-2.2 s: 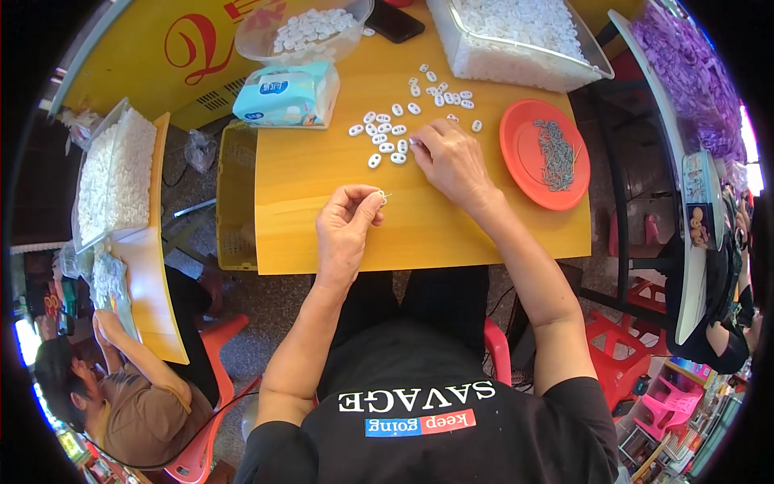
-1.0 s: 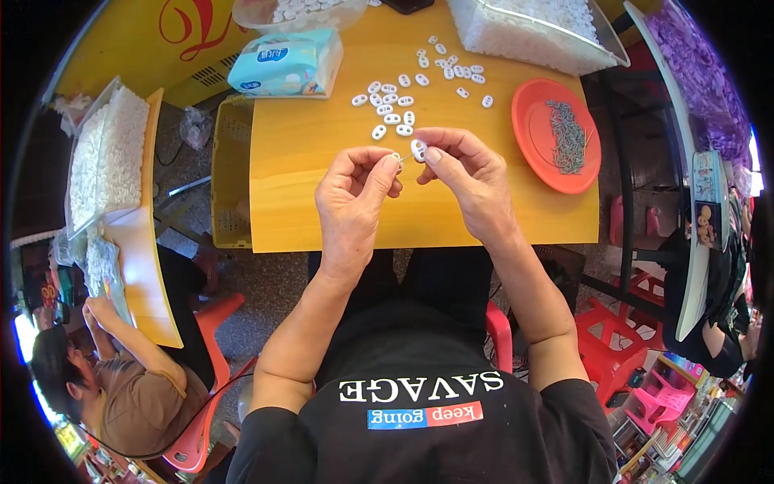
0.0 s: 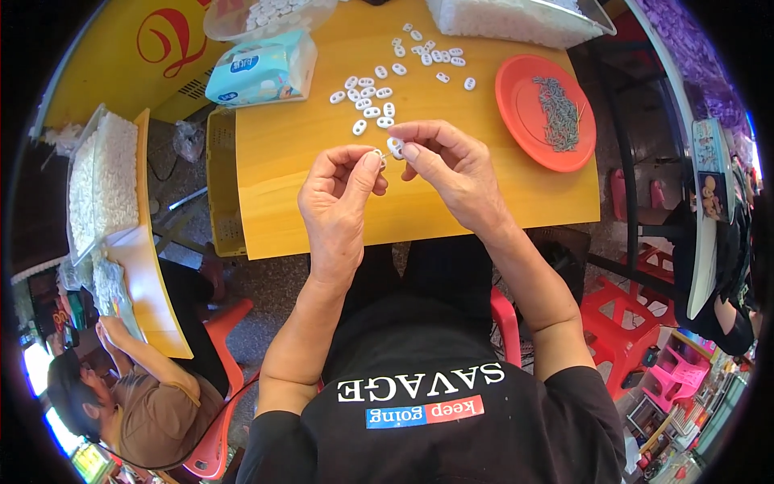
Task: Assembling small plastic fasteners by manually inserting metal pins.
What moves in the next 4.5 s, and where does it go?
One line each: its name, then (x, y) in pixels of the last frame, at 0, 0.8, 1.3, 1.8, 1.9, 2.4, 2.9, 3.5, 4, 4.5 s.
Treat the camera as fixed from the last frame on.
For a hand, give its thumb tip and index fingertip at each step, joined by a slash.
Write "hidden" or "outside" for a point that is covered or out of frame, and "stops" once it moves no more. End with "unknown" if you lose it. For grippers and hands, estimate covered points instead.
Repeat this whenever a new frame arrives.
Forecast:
small white plastic insert with metal pin: (380, 156) (382, 158) (383, 159) (380, 157) (379, 157) (382, 175) (371, 187) hidden hidden hidden
white oval two-hole plastic cover: (395, 148) (399, 153) (399, 152) (388, 152) (387, 152) (387, 167) (372, 184) hidden hidden hidden
left hand: (373, 158)/(371, 152) (375, 161)/(372, 154) (378, 162)/(374, 155) (377, 162)/(375, 155) (377, 162)/(374, 156) (365, 179)/(391, 151) (362, 194)/(394, 182) (229, 173)/(218, 160) (299, 168)/(288, 142) (394, 165)/(396, 143)
right hand: (408, 146)/(393, 131) (412, 153)/(390, 135) (409, 154)/(390, 135) (400, 158)/(390, 144) (398, 159)/(388, 146) (403, 165)/(391, 123) (387, 191)/(388, 128) (423, 138)/(419, 123) (447, 84)/(440, 77) (428, 118)/(428, 111)

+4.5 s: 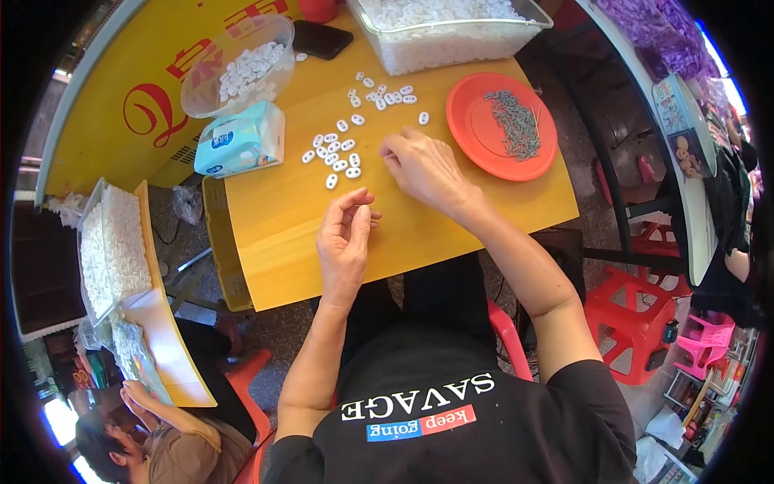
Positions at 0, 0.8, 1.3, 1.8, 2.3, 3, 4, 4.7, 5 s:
small white plastic insert: hidden (375, 211) (386, 199) (401, 198) (393, 200) stops
left hand: (366, 211)/(365, 191) (334, 215)/(334, 209) (344, 209)/(343, 197) (358, 211)/(359, 197) (369, 209)/(371, 199) (375, 211)/(378, 203) stops
right hand: (392, 160)/(391, 153) (362, 211)/(354, 215) (366, 204)/(363, 206) (383, 204)/(377, 203) (500, 111)/(501, 107) (500, 107)/(493, 102) (510, 125)/(500, 116) (515, 127)/(506, 122) (510, 131)/(498, 120)

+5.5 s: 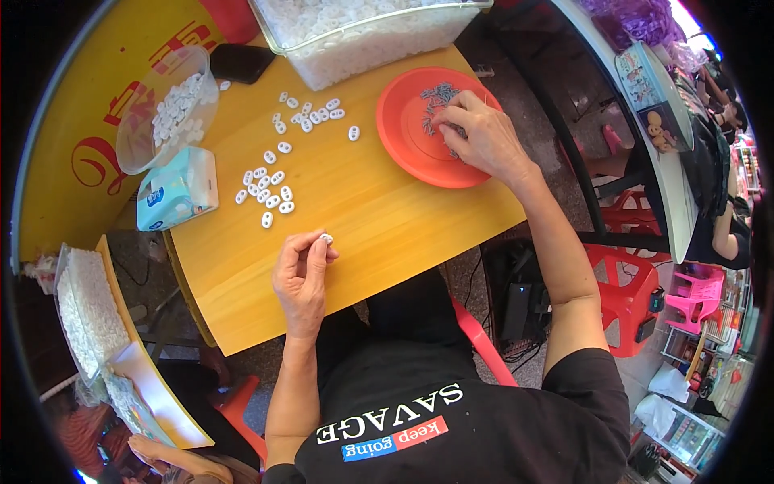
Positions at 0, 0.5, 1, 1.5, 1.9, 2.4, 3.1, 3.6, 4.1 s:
small white plastic insert: (326, 238) (326, 237) (326, 239) (317, 234) (311, 247) (301, 250) (300, 252) (295, 249) (298, 244)
thin metal pin: hidden hidden hidden (353, 190) (317, 239) (307, 245) (303, 244) (298, 248) (306, 239)
right hand: (449, 127)/(444, 120) (431, 130)/(429, 123) (424, 113)/(428, 108) (364, 188)/(356, 186) (322, 227)/(318, 235) (316, 229)/(311, 241) (305, 232)/(308, 239) (304, 243)/(308, 242) (317, 231)/(313, 225)

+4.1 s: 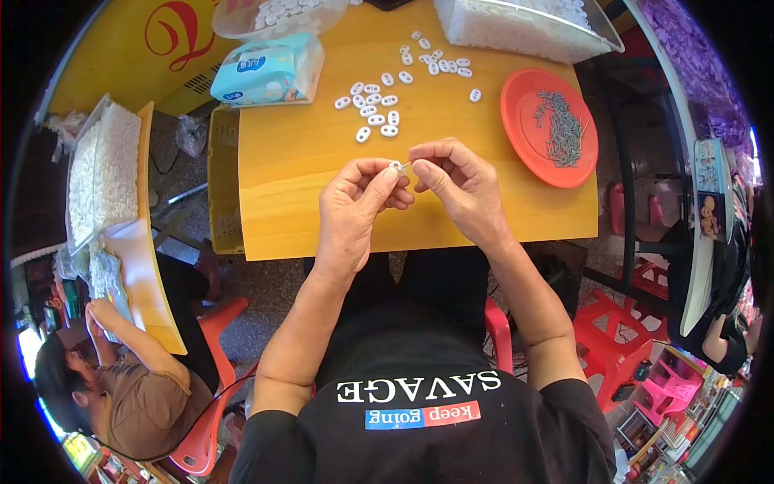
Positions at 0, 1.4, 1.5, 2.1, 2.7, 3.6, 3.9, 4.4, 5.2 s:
small white plastic insert: (395, 167) (400, 168) (400, 169) (404, 179) (385, 164) (392, 165) (399, 166) (398, 165) (380, 184)
white oval two-hole plastic cover: (393, 117) (393, 117) (393, 117) (393, 117) (391, 118) (420, 150) (415, 159) (404, 162) (380, 180)
left hand: (390, 169)/(395, 168) (392, 169)/(395, 172) (393, 170)/(396, 173) (399, 183)/(401, 183) (379, 166)/(381, 166) (386, 167)/(388, 168) (393, 169)/(394, 171) (392, 167)/(394, 170) (379, 185)/(403, 161)
right hand: (420, 163)/(414, 157) (425, 161)/(423, 149) (424, 164)/(421, 150) (417, 179)/(413, 157) (409, 119)/(402, 110) (432, 146)/(421, 138) (431, 153)/(421, 147) (416, 162)/(412, 152) (400, 177)/(395, 134)

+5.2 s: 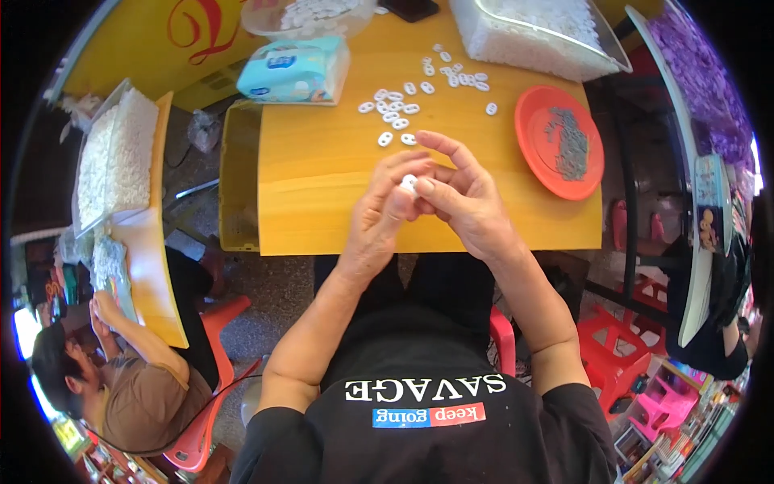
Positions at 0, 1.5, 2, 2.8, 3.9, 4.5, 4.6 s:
small white plastic insert: hidden hidden hidden (443, 87) (428, 167) (436, 181) (432, 181)
left hand: (408, 187)/(430, 167) (389, 184)/(381, 153) (397, 187)/(393, 159) (398, 188)/(395, 162) (419, 172)/(418, 164) (428, 182)/(427, 172) (427, 182)/(427, 172)
right hand: (428, 181)/(422, 141) (463, 102)/(462, 92) (472, 112)/(462, 92) (447, 91)/(455, 90) (442, 168)/(434, 163) (454, 189)/(445, 184) (482, 178)/(481, 174)

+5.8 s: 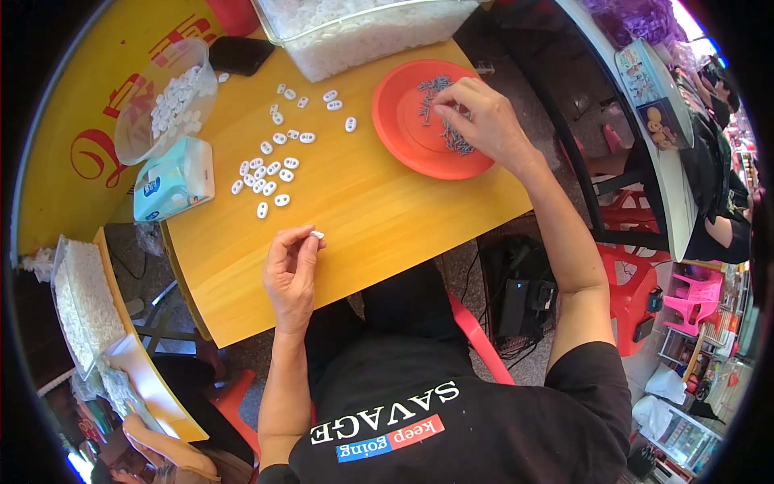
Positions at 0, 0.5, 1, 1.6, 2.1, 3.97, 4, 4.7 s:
small white plastic insert: (317, 235) (319, 234) (320, 234) (321, 234) (317, 230) (301, 239) (301, 239) (290, 231)
thin metal pin: hidden hidden hidden hidden (432, 107) (308, 235) (308, 235) (297, 230)
right hand: (444, 110)/(445, 101) (436, 132)/(435, 125) (439, 127)/(436, 121) (444, 118)/(446, 113) (443, 110)/(430, 102) (310, 227)/(315, 227) (310, 227)/(315, 227) (299, 220)/(303, 224)

